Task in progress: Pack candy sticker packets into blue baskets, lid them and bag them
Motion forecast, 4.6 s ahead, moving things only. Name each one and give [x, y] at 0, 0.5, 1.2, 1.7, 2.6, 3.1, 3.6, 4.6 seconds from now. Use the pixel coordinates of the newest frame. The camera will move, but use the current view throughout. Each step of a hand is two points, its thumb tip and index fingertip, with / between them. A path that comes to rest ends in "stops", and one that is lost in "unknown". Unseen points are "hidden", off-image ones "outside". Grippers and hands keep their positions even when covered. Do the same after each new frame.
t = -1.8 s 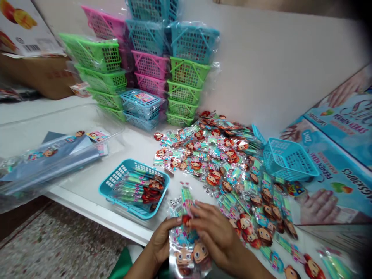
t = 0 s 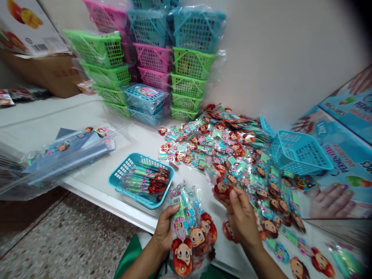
blue plastic basket: [141, 180] [141, 180] [141, 180] [141, 180] [141, 180] [141, 180] [141, 180] [155, 188]
bunch of candy sticker packets: [190, 231] [192, 231] [196, 242] [188, 235] [192, 247] [195, 240] [193, 234] [194, 171]
left hand: [181, 206]/[189, 203] [180, 208]/[191, 202] [187, 219]/[196, 208] [186, 216]/[196, 208] [190, 226]/[202, 213] [194, 215]/[195, 198] [193, 222]/[190, 199] [120, 215]/[142, 215]

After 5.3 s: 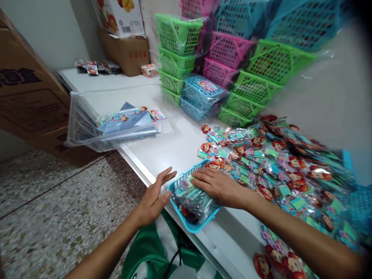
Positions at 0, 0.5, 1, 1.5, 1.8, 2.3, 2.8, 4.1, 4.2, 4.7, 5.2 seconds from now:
blue plastic basket: [195, 197] [198, 197] [198, 197] [203, 197] [205, 198] [213, 200] [206, 199] [214, 203] [212, 203] [212, 198] [208, 199]
bunch of candy sticker packets: [195, 198] [197, 198] [195, 199] [198, 200] [201, 202] [214, 201] [207, 196] [212, 200] [211, 201] [212, 198] [208, 198]
left hand: [173, 193]/[175, 171] [192, 208]/[192, 177] [189, 200]/[175, 169] [187, 194]/[185, 173] [190, 202]/[186, 181] [200, 206]/[208, 182] [200, 204]/[197, 180] [205, 205]/[220, 188] [203, 205]/[218, 188] [208, 199]/[220, 184] [206, 204]/[215, 187]
right hand: [205, 191]/[189, 183] [203, 217]/[185, 179] [199, 192]/[190, 179] [193, 185]/[187, 177] [192, 191]/[188, 179] [235, 199]/[231, 185] [210, 205]/[221, 180] [218, 223]/[216, 187] [220, 220]/[213, 186] [215, 209]/[219, 186] [211, 210]/[211, 185]

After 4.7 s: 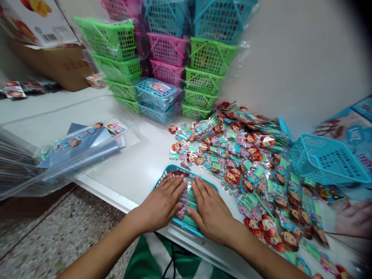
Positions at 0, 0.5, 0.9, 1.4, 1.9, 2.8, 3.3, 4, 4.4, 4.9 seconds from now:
blue plastic basket: [185, 201] [182, 203] [183, 205] [182, 205] [171, 203] stops
bunch of candy sticker packets: [185, 200] [182, 201] [185, 206] [185, 204] [173, 202] stops
bunch of candy sticker packets: hidden hidden hidden hidden [221, 149] [240, 246] [231, 222] [226, 234] [229, 228] [262, 235]
left hand: [181, 204]/[190, 184] [181, 209]/[187, 188] [182, 209]/[193, 188] [178, 212]/[197, 196] [192, 232]/[201, 210] [246, 239]/[243, 242] [235, 213]/[228, 207] [235, 221]/[230, 219] [235, 215]/[231, 209] [260, 250]/[256, 230]
right hand: [191, 209]/[191, 184] [186, 213]/[184, 187] [194, 203]/[186, 188] [194, 151]/[192, 144] [233, 157]/[229, 157] [210, 157]/[209, 153] [256, 192]/[249, 185] [224, 177]/[224, 165] [242, 176]/[236, 170] [266, 228]/[266, 238]

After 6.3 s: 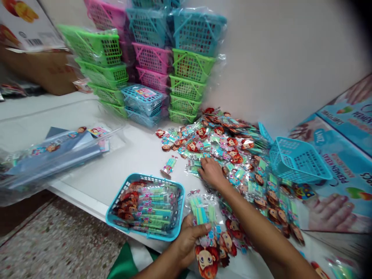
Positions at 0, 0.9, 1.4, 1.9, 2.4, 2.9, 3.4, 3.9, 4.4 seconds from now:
left hand: [213, 227]/[210, 212] [213, 225]/[211, 212] [210, 218]/[207, 202] [212, 222]/[209, 208] [209, 222]/[204, 205] [212, 233]/[208, 212] [207, 227]/[205, 213] [207, 225]/[209, 217] unknown
right hand: [201, 168]/[200, 164] [200, 167]/[198, 169] [232, 177]/[225, 178] [215, 180]/[209, 177] [208, 169]/[204, 162] [190, 171]/[187, 166] [189, 165]/[186, 165] [218, 222]/[210, 221] [162, 158]/[164, 147]

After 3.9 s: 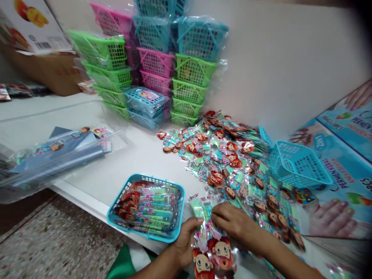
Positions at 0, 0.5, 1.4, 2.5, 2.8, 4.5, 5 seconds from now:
bunch of candy sticker packets: [210, 239] [209, 235] [208, 228] [207, 228] [212, 237] outside [218, 269]
right hand: [218, 225]/[210, 223] [163, 159]/[165, 149] [228, 214]/[228, 226] [214, 156]/[213, 155] [224, 174]/[232, 175] [216, 244]/[205, 217] outside/[208, 237]

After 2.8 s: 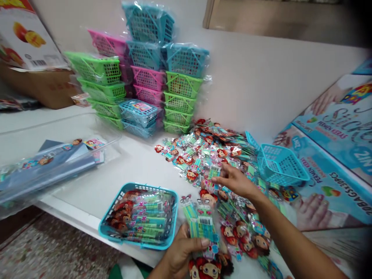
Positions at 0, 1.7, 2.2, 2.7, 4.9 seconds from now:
blue plastic basket: [139, 216] [139, 216] [139, 216] [139, 216] [152, 209]
bunch of candy sticker packets: [141, 216] [141, 216] [141, 216] [141, 216] [152, 208]
bunch of candy sticker packets: [204, 239] outside [209, 267] [172, 212] [233, 204]
left hand: [209, 242]/[210, 224] [217, 275]/[219, 261] [214, 278]/[208, 232] [124, 267]/[127, 252] [142, 179]/[155, 172]
right hand: [213, 177]/[220, 177] [207, 245]/[197, 219] outside/[201, 238] [163, 226]/[166, 199] [225, 205]/[233, 199]

